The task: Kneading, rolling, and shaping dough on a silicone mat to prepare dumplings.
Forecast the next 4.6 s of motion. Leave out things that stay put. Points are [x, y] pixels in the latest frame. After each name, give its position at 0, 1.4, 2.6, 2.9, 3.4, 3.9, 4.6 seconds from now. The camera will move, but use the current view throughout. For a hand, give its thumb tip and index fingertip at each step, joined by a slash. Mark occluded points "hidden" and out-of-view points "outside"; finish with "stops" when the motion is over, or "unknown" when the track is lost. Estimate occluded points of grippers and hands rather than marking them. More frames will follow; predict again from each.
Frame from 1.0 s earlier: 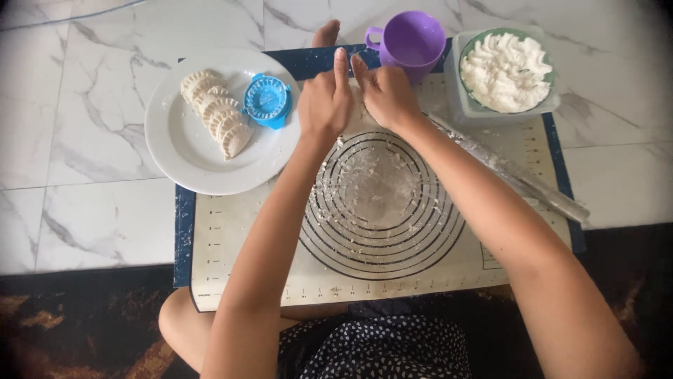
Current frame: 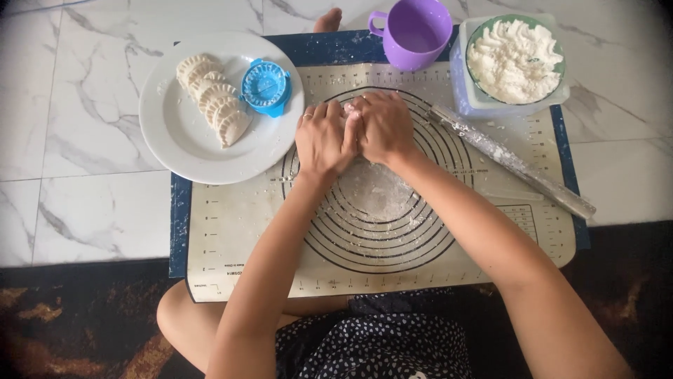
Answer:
lump of white dough: [353, 124] [383, 119] [388, 171] [378, 172] [379, 175] [371, 150] [344, 137]
left hand: [361, 115]/[341, 117] [400, 75]/[353, 107] [389, 133]/[372, 75] [359, 154]/[344, 96] [369, 161]/[351, 101] [255, 140]/[225, 90] [293, 114]/[277, 72]
right hand: [344, 112]/[354, 114] [416, 81]/[389, 87] [371, 131]/[356, 143] [361, 130]/[355, 156] [356, 118]/[363, 153] [374, 102]/[381, 132] [369, 67]/[367, 101]

